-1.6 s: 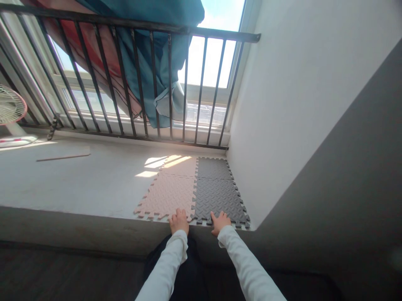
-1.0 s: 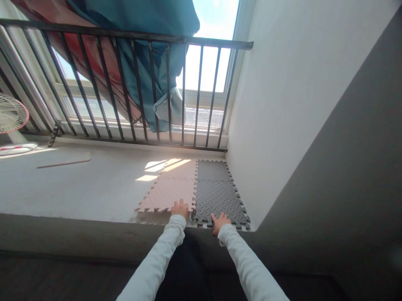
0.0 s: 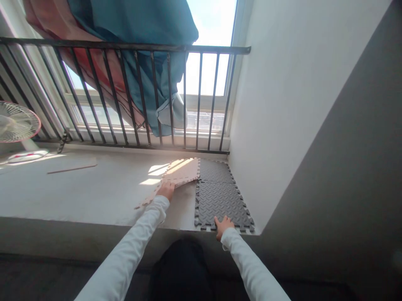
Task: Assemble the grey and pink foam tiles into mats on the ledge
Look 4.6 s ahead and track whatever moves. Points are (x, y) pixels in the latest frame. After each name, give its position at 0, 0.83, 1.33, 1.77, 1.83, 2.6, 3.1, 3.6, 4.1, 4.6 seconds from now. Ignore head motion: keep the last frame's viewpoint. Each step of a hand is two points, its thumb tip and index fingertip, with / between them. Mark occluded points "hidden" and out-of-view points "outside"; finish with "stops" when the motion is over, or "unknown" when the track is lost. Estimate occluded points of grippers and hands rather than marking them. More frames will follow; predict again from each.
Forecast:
pink foam tile: (170, 185) (174, 187) (173, 182) (174, 158) (175, 157) (142, 177) (125, 187) (127, 187) (137, 181) (137, 181)
left hand: (171, 187)/(174, 187) (184, 225)/(187, 219) (185, 221)/(187, 220) (177, 196)/(182, 195) (173, 194)/(180, 192) unknown
right hand: (218, 241)/(215, 217) (205, 196)/(202, 186) (199, 189)/(195, 182) (199, 184)/(195, 181) (199, 185)/(195, 180) (201, 189)/(196, 180) (216, 203)/(219, 191) (218, 205)/(218, 186) (219, 207)/(217, 187) (217, 203)/(215, 188)

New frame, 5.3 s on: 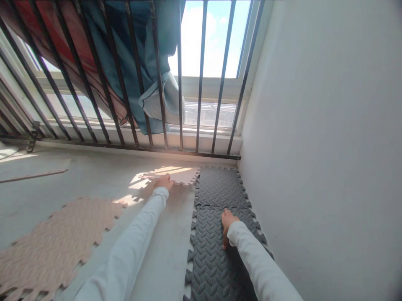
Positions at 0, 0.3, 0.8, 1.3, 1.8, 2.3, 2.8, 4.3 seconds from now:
pink foam tile: (172, 176) (167, 155) (72, 229) (60, 241) (58, 244) (57, 243) (56, 241) (79, 234)
left hand: (170, 180)/(170, 180) (143, 157)/(140, 157) (22, 267)/(17, 269) (10, 289)/(4, 298) (18, 289)/(23, 277) (64, 283)/(82, 272) (62, 283)/(83, 271) (199, 199)/(199, 195)
right hand: (227, 248)/(222, 212) (225, 243)/(221, 214) (228, 247)/(221, 214) (228, 249)/(222, 212) (227, 250)/(222, 213) (227, 250)/(222, 212) (227, 248)/(221, 212) (238, 295)/(238, 246)

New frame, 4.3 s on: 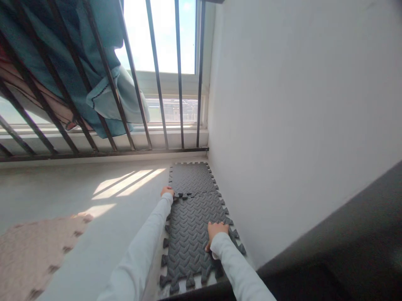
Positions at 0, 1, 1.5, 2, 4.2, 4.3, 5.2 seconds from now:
grey foam tile: (192, 179) (95, 171) outside outside outside outside outside
left hand: (172, 192)/(172, 189) (42, 184)/(20, 182) outside (48, 276)/(66, 259) outside/(44, 290) outside/(45, 292) outside/(47, 300)
right hand: (208, 258)/(208, 223) (210, 251)/(210, 223) (213, 242)/(210, 221) stops

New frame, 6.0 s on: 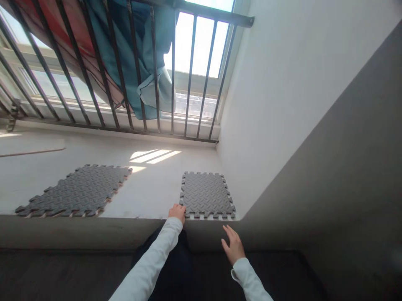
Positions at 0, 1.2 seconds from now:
grey foam tile: (205, 195) (193, 198)
left hand: (182, 216)/(185, 213) (189, 226)/(188, 218)
right hand: (224, 238)/(222, 226) (208, 220)/(211, 212)

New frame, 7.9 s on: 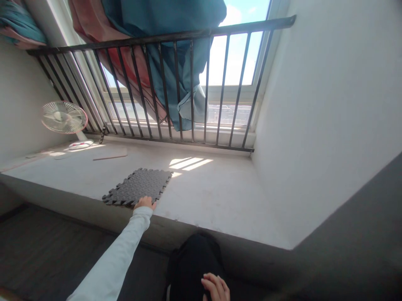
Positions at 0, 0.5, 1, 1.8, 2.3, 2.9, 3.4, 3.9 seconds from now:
grey foam tile: (139, 187) (172, 192) (186, 196) (186, 196) (186, 199) (209, 200) (241, 207) (245, 209)
left hand: (155, 202)/(151, 202) (197, 204)/(193, 204) (184, 215)/(180, 205) (168, 219)/(165, 211) (168, 222)/(165, 214) (193, 221)/(189, 213) (224, 225)/(220, 218) (225, 228)/(222, 220)

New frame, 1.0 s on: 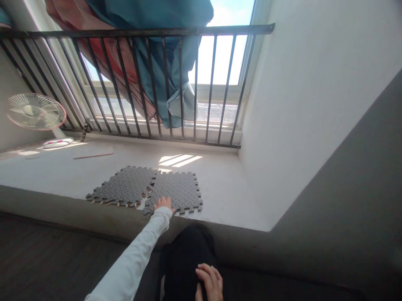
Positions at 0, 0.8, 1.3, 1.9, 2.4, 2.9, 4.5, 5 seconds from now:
grey foam tile: (175, 191) (176, 192) (175, 194) (198, 194) (227, 199) (230, 200) stops
left hand: (173, 209)/(170, 200) (157, 214)/(154, 207) (157, 217)/(154, 210) (182, 214)/(179, 207) (211, 216)/(208, 210) (212, 219)/(210, 211) (134, 203)/(140, 206) (133, 202)/(136, 208)
right hand: (203, 282)/(197, 273) outside/(211, 300) unknown

